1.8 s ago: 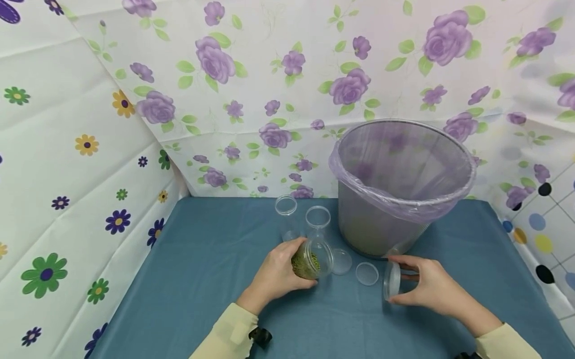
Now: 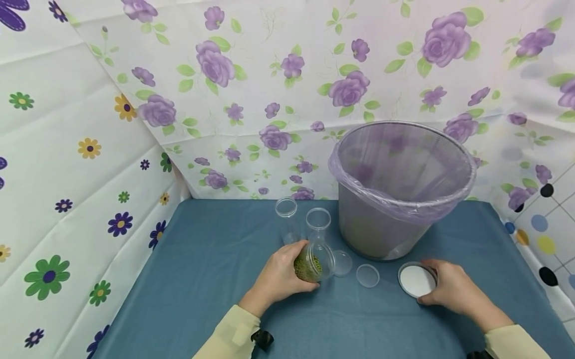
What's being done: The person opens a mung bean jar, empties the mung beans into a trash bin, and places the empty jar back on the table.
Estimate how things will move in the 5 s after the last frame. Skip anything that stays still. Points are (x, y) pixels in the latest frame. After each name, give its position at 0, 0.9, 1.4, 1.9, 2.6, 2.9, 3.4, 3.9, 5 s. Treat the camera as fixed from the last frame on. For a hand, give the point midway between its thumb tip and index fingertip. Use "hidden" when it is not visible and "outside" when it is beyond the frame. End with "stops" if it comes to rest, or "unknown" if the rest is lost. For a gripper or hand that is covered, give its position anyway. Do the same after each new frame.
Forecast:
clear plastic mung bean jar: (313, 262) (312, 261) (308, 249) (306, 236) (300, 216) (297, 204) (291, 167) (313, 148) (325, 144)
left hand: (311, 260) (310, 259) (306, 247) (304, 235) (300, 216) (298, 204) (293, 171) (309, 154) (317, 146)
right hand: (410, 278) (409, 277) (442, 229) (482, 159) (464, 155) (461, 166) (458, 163) (463, 168) (462, 166)

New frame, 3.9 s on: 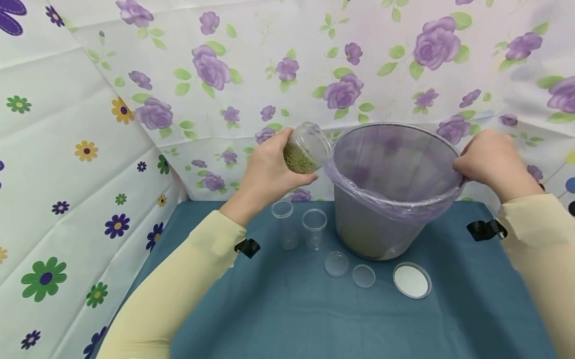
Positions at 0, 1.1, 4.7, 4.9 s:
clear plastic mung bean jar: (306, 150) (319, 146) (328, 141) (329, 141)
left hand: (303, 156) (311, 148) (319, 139) unknown

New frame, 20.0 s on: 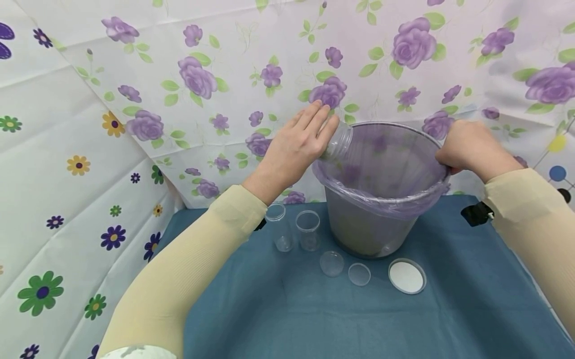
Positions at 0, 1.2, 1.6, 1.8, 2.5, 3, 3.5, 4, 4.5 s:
clear plastic mung bean jar: (333, 139) (339, 141) (342, 143) (343, 143) (345, 142) (345, 141) (346, 139) (339, 140) (320, 137)
left hand: (321, 125) (329, 128) (333, 128) (335, 129) (338, 130) (337, 129) (336, 127) (328, 128) (313, 140)

